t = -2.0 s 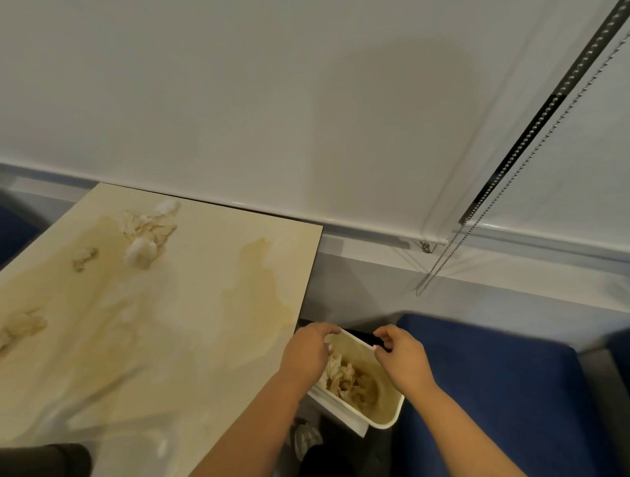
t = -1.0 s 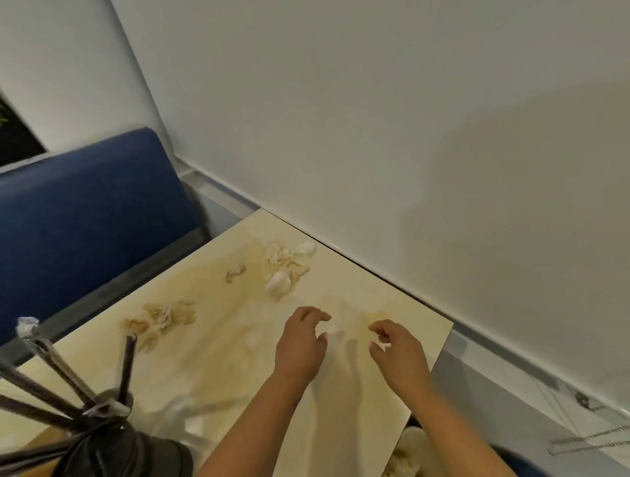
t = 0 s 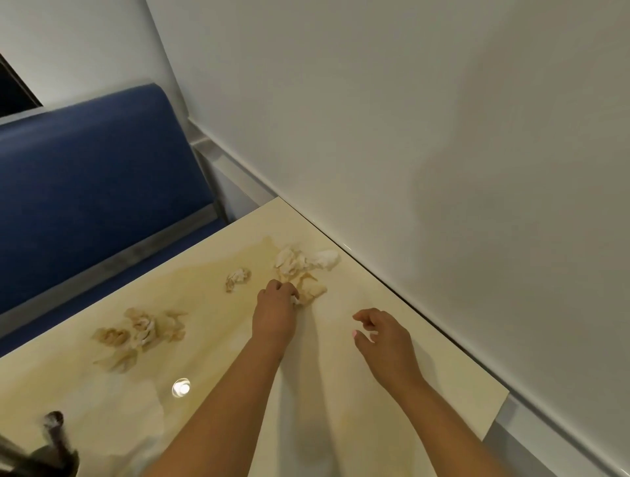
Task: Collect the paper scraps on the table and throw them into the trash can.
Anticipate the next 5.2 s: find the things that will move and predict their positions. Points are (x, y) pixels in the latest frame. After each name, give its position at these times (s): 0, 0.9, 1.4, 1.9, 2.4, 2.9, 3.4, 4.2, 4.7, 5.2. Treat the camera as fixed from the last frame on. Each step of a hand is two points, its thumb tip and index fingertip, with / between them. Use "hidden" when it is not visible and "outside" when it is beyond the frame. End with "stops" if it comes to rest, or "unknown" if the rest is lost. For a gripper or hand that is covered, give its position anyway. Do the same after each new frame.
white and brown stained tissue: (304, 290) (294, 322) (299, 320) (315, 325) (354, 371) outside outside outside hidden hidden
twisted white tissue scrap: (325, 260) (312, 265) (315, 271) (336, 279) (403, 337) (502, 473) outside outside outside hidden
left hand: (285, 302)/(296, 295) (278, 326)/(289, 316) (285, 322)/(296, 312) (297, 324)/(307, 316) (338, 369)/(352, 365) outside outside outside outside outside
right hand: (355, 332)/(352, 317) (296, 280)/(316, 258) (323, 273)/(322, 276) (342, 283)/(334, 287) (404, 349)/(400, 345) outside outside outside outside outside

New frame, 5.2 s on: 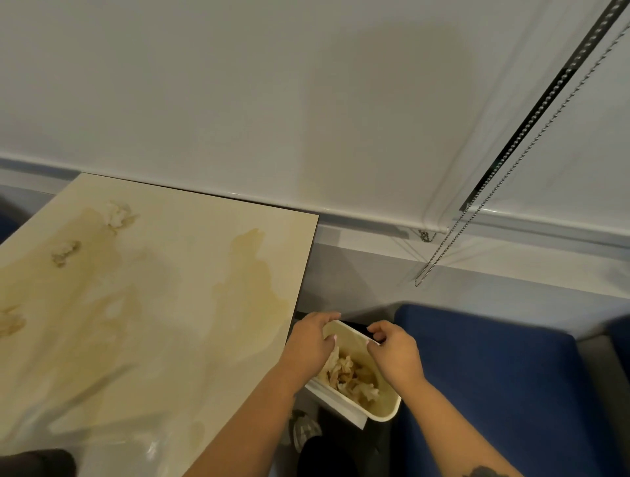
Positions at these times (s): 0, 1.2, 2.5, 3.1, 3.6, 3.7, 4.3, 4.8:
crumpled off-white tissue wad: (119, 216) (119, 216) (114, 215) (143, 208) (147, 207) (152, 208) (215, 244) (337, 295)
small stained paper scrap: (66, 253) (66, 253) (66, 253) (71, 247) (111, 239) (116, 240) (172, 266) (307, 297)
left hand: (334, 332)/(340, 309) (146, 264)/(137, 240) (78, 250)/(70, 235) (59, 252)/(71, 243) (105, 247)/(116, 234) (112, 246)/(123, 234) (169, 269)/(183, 257) (305, 299)/(315, 291)
right hand: (370, 342)/(367, 327) (195, 243)/(189, 227) (116, 212)/(106, 216) (141, 210)/(131, 208) (144, 210)/(134, 208) (149, 212)/(138, 209) (211, 248)/(197, 243) (335, 295)/(330, 291)

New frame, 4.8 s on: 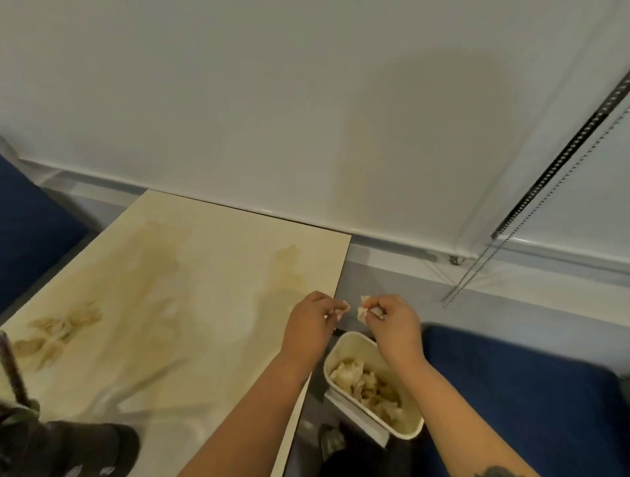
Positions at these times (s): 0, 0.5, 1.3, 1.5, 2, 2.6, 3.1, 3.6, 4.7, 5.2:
crumpled off-white tissue wad: (367, 311) (417, 340) hidden hidden hidden hidden hidden hidden hidden hidden
small stained paper scrap: (340, 311) (365, 352) hidden hidden hidden hidden hidden hidden hidden hidden
brown soaked tissue scraps: (34, 351) (34, 351) (34, 351) (34, 351) (34, 351) (34, 351) (34, 351) (34, 351) (29, 352) (41, 366)
left hand: (338, 312)/(347, 306) (367, 350)/(375, 336) (359, 341)/(367, 327) (355, 334)/(362, 320) (302, 304)/(305, 290) (183, 292)/(178, 276) (110, 304)/(95, 286) (75, 318)/(74, 305) unknown
right hand: (365, 311)/(360, 306) (410, 344)/(404, 339) (397, 354)/(392, 344) (390, 342)/(386, 332) (331, 307)/(328, 295) (221, 279)/(213, 269) (173, 266)/(161, 256) (164, 267)/(152, 258) (43, 347)/outside (50, 349)/(30, 358)

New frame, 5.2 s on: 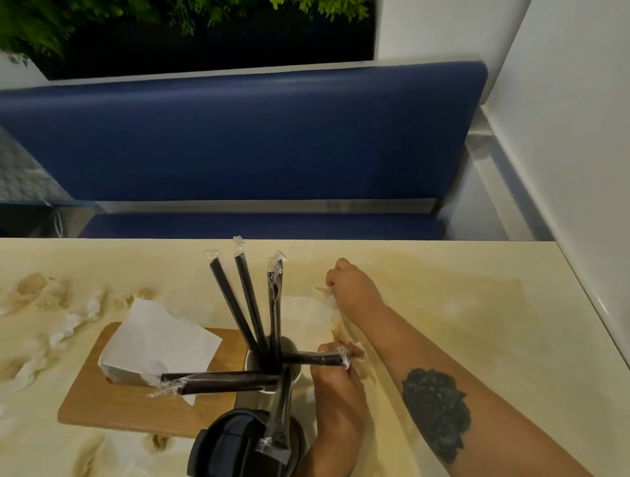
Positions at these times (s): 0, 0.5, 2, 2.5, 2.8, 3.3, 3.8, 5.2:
crumpled brown-streaked tissue: hidden (371, 351) outside outside outside outside outside hidden
brown soaked tissue scraps: (329, 290) (381, 295) outside outside outside hidden hidden hidden
right hand: (343, 294)/(331, 284) (386, 294)/(379, 288) outside outside outside outside outside outside

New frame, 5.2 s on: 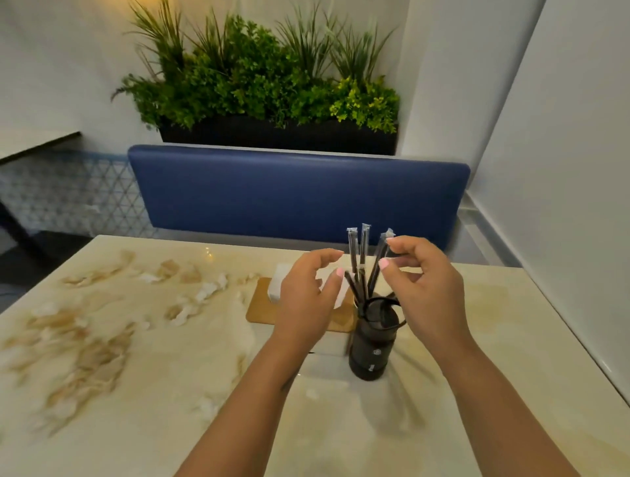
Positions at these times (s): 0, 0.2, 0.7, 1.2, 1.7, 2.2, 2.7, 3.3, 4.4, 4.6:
thin stained paper scrap: (240, 367) (240, 367) (240, 367) (240, 367) (135, 333) (73, 325) (121, 352) (377, 471) outside outside
small white tissue scrap: (210, 405) (210, 405) (210, 405) (210, 405) (210, 405) (207, 407) (264, 408) outside outside outside
left hand: (341, 265)/(342, 251) (293, 269)/(295, 255) (218, 317)/(226, 305) (235, 385)/(250, 369) (234, 368)/(244, 372) (214, 357)/(222, 357) (244, 371)/(250, 372) (397, 462)/(403, 461) outside outside
right hand: (383, 257)/(388, 239) (326, 264)/(332, 248) (254, 309)/(255, 296) (263, 349)/(268, 340) (228, 381)/(233, 367) (219, 416)/(209, 402) (263, 414)/(255, 402) outside outside outside

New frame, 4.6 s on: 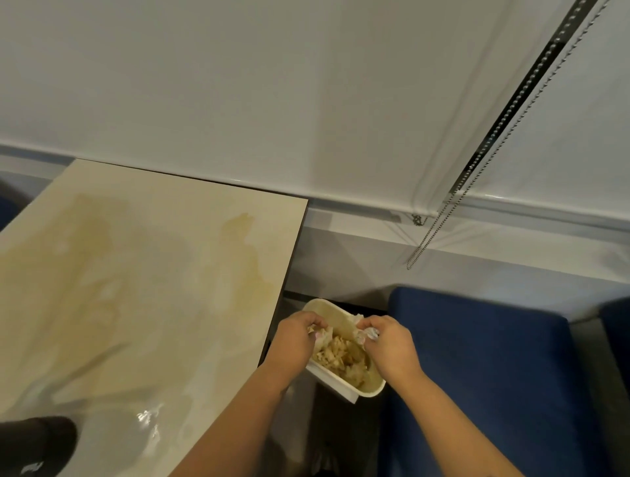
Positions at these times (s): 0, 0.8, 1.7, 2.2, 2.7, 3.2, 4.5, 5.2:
left hand: (315, 330)/(327, 326) (300, 332)/(307, 319) outside outside outside outside outside outside
right hand: (366, 334)/(356, 322) (328, 337)/(324, 320) outside outside outside outside outside outside

